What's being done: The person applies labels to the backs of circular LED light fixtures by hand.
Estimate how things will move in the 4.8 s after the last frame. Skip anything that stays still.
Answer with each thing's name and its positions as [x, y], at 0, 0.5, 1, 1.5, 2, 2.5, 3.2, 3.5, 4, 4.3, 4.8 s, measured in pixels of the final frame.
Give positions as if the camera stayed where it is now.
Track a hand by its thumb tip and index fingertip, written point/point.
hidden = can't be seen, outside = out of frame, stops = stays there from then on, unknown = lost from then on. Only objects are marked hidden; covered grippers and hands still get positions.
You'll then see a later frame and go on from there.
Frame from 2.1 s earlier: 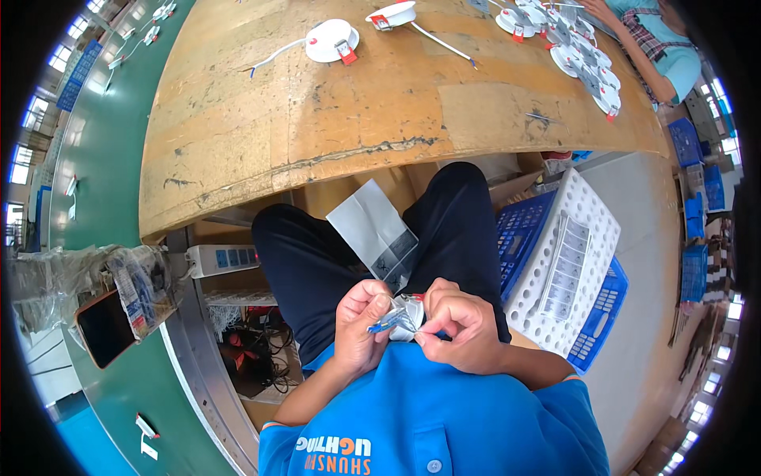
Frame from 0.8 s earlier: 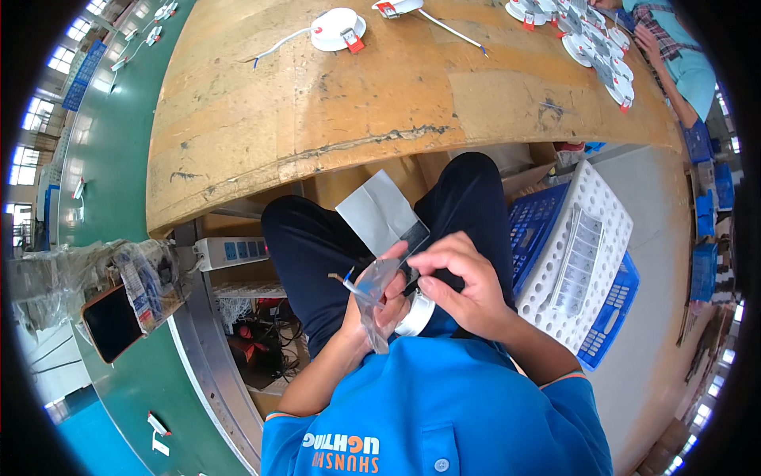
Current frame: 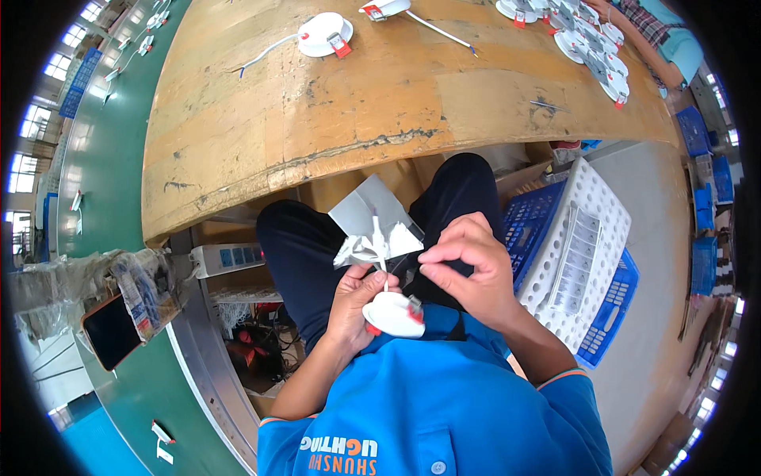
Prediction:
white round LED downlight with red clips and cable: [394, 315] [403, 312] [398, 310] [393, 309] [397, 319] [377, 341] [381, 344] [374, 341] [379, 340] [381, 341] [368, 338]
silver film label: [378, 244] [387, 264] [388, 268] [385, 280] [381, 277] [370, 266] [393, 282] [397, 282] stops
left hand: [381, 272]/[383, 262] [396, 288]/[393, 273] [392, 285]/[382, 261] [384, 289]/[385, 263] [389, 286]/[387, 266] [392, 291]/[397, 293] [400, 296]/[402, 302] [398, 290]/[398, 307] [395, 278]/[403, 303] [397, 279]/[399, 306] [387, 276]/[391, 296]
right hand: [427, 271]/[431, 261] [402, 288]/[400, 278] [392, 289]/[393, 281] [386, 291]/[391, 290] [387, 297]/[387, 298] [395, 282]/[383, 275] [404, 282]/[390, 271] [409, 278]/[398, 271] [412, 269]/[402, 263] [410, 271]/[401, 264] [423, 253]/[407, 250]

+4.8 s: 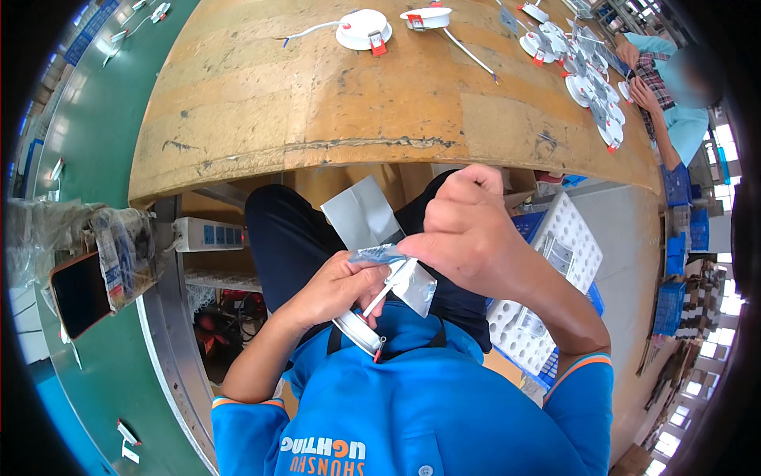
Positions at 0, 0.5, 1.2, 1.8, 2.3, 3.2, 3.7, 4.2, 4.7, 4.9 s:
white round LED downlight with red clips and cable: [359, 333] [363, 337] [365, 339] [368, 341] [370, 344] [370, 338] [366, 322] [324, 306] [345, 322] [350, 324]
silver film label: [398, 273] [404, 286] [413, 287] [415, 294] [419, 294] [409, 282] [396, 267] [340, 229] [375, 264] [383, 265]
thin metal pick tool: [546, 139] [546, 139] [546, 139] [546, 139] [546, 139] [546, 139] [546, 139] [546, 139] [530, 155] [522, 163]
left hand: [385, 272]/[386, 293] [396, 277]/[391, 304] [400, 279]/[394, 305] [401, 285]/[395, 309] [406, 290]/[399, 315] [403, 295]/[402, 309] [394, 282]/[400, 285] [341, 242]/[349, 223] [378, 263]/[389, 270] [386, 265]/[392, 280]
right hand: [431, 252]/[418, 246] [422, 267]/[411, 263] [430, 267]/[416, 262] [423, 273]/[428, 273] [423, 253]/[421, 251] [407, 268]/[410, 260] [427, 229]/[414, 222] [565, 162]/[565, 153] [511, 198]/[503, 192] [422, 252]/[420, 235]

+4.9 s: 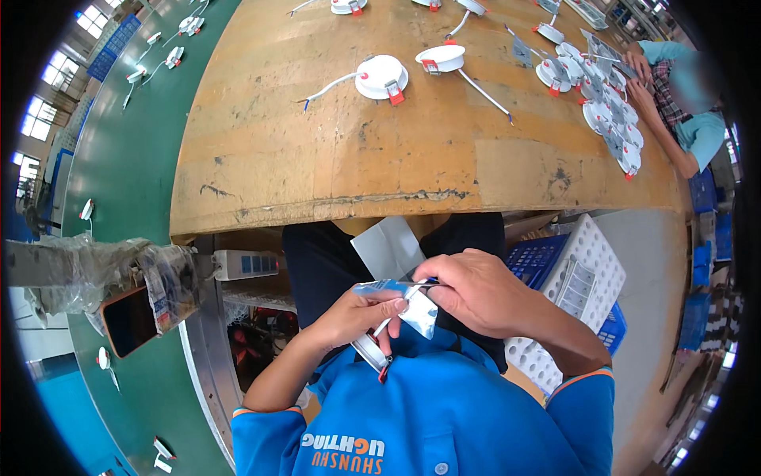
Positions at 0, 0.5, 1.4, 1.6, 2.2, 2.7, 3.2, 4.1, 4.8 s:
white round LED downlight with red clips and cable: [371, 352] [366, 342] [363, 333] [376, 330] [385, 355] [370, 363] [219, 181] [219, 142] [219, 142]
silver film label: [402, 302] [397, 292] [362, 263] [365, 264] [400, 294] [381, 273] [428, 222] [392, 271] [401, 286]
thin metal pick tool: [531, 209] [499, 241] [488, 243] [480, 256] [485, 250] [489, 245] [536, 201] [476, 258] [482, 266]
left hand: [404, 304]/[410, 314] [398, 296]/[402, 308] [358, 265]/[371, 292] [361, 266]/[375, 286] [406, 305]/[406, 320] [389, 324]/[396, 330] [218, 155]/[213, 158] [393, 258]/[396, 250] [392, 265]/[394, 265]
right hand: [433, 297]/[432, 282] [440, 266]/[443, 244] [431, 271]/[427, 268] [419, 283]/[420, 273] [418, 290]/[424, 285] [427, 285]/[433, 273] [465, 235]/[459, 231] [416, 279]/[410, 275] [448, 302]/[457, 249]

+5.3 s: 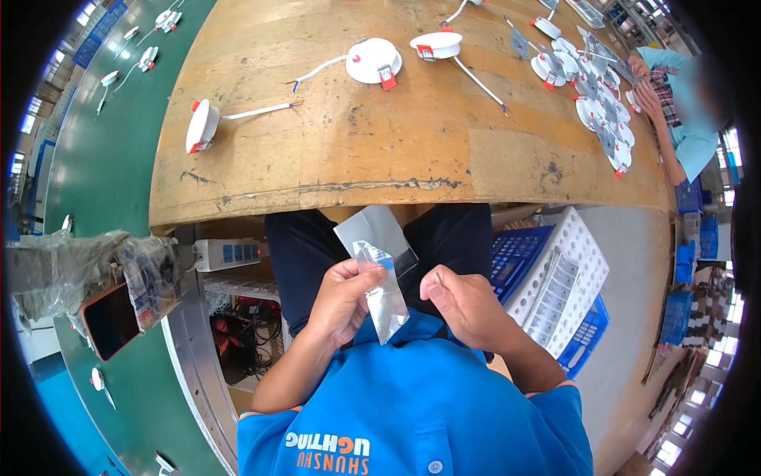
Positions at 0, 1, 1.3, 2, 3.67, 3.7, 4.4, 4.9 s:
thin metal pick tool: [438, 277] [405, 263] [402, 261] hidden [400, 282] [400, 282] [396, 280] [404, 263]
left hand: [381, 271]/[385, 271] [390, 271]/[394, 268] [394, 271]/[402, 262] [389, 265]/[394, 266] [400, 270]/[395, 272] [399, 270]/[393, 274] [397, 277]/[397, 275] [398, 276]/[405, 273]
right hand: [429, 288]/[431, 292] [414, 275]/[427, 291] [413, 272]/[425, 291] [473, 229]/[471, 266] [421, 266]/[422, 260] [421, 266]/[422, 260] [420, 273]/[428, 269] [413, 267]/[418, 261]

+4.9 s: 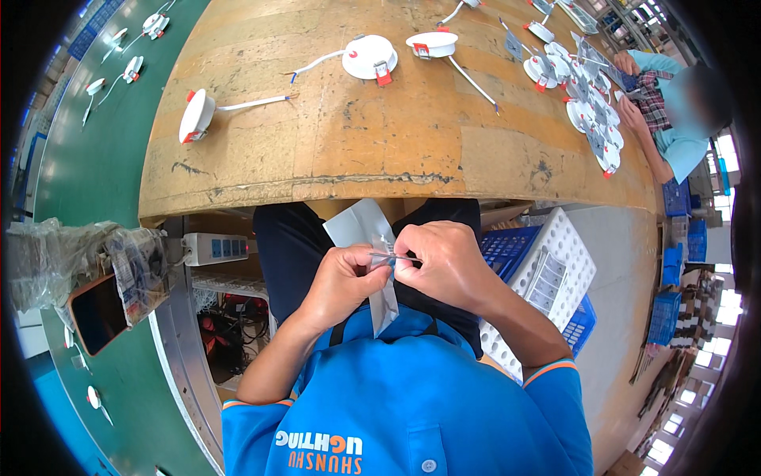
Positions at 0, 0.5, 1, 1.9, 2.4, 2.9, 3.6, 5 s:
silver film label: [383, 286] [380, 286] [385, 287] [368, 272] [351, 249] [340, 237] [346, 233] [370, 252]
thin metal pick tool: [396, 257] [465, 192] [470, 196] [478, 203] [505, 203] [456, 259] [391, 276] [406, 304]
left hand: [390, 270]/[397, 268] [381, 273]/[388, 273] [392, 268]/[398, 270] [350, 254]/[387, 245] [346, 241]/[354, 229] [339, 231]/[341, 220] [348, 230]/[351, 226] [364, 227]/[370, 230]
right hand: [405, 261]/[410, 255] [431, 219]/[431, 218] [399, 257]/[403, 248] [436, 225]/[429, 226] [473, 224]/[461, 225] [420, 270]/[424, 264] [388, 274]/[399, 270] [399, 294]/[405, 292]

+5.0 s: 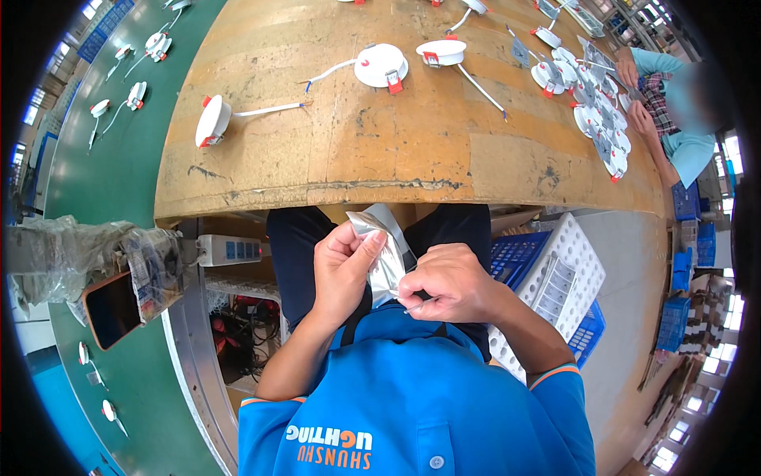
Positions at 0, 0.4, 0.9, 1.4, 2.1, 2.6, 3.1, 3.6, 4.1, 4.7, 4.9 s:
silver film label: [383, 256] [335, 233] [351, 239] [363, 240] [308, 251] [316, 256] [364, 341] [541, 215] [577, 184] [587, 199] [588, 190]
thin metal pick tool: [416, 306] [408, 307] [397, 309] hidden hidden [496, 126] [496, 126] [496, 126] hidden hidden hidden
white round LED downlight with red clips and cable: [137, 94] [137, 94] [137, 94] [137, 94] [137, 94] [137, 94] [137, 94] [137, 94] [137, 94] [104, 38] [119, 14]
white round LED downlight with red clips and cable: [160, 49] [160, 49] [160, 49] [160, 49] [160, 49] [160, 49] [160, 49] [160, 49] [160, 49] [129, 17] [140, 3]
left hand: [377, 232]/[383, 235] [333, 220]/[335, 212] [348, 229]/[351, 225] [345, 224]/[350, 212] [292, 238]/[297, 225] [301, 238]/[309, 224] [318, 280]/[357, 248] [163, 147]/[166, 137] [114, 143]/[117, 159] [141, 82]/[135, 83] [136, 74]/[135, 76]
right hand: [410, 297]/[416, 295] [429, 280]/[434, 281] [395, 281]/[395, 279] [421, 285]/[421, 280] [484, 182]/[489, 158] [389, 286]/[386, 274] [421, 379]/[420, 383] [552, 181]/[534, 184] [568, 172]/[567, 167] [583, 178]/[583, 177] [574, 168]/[572, 166]

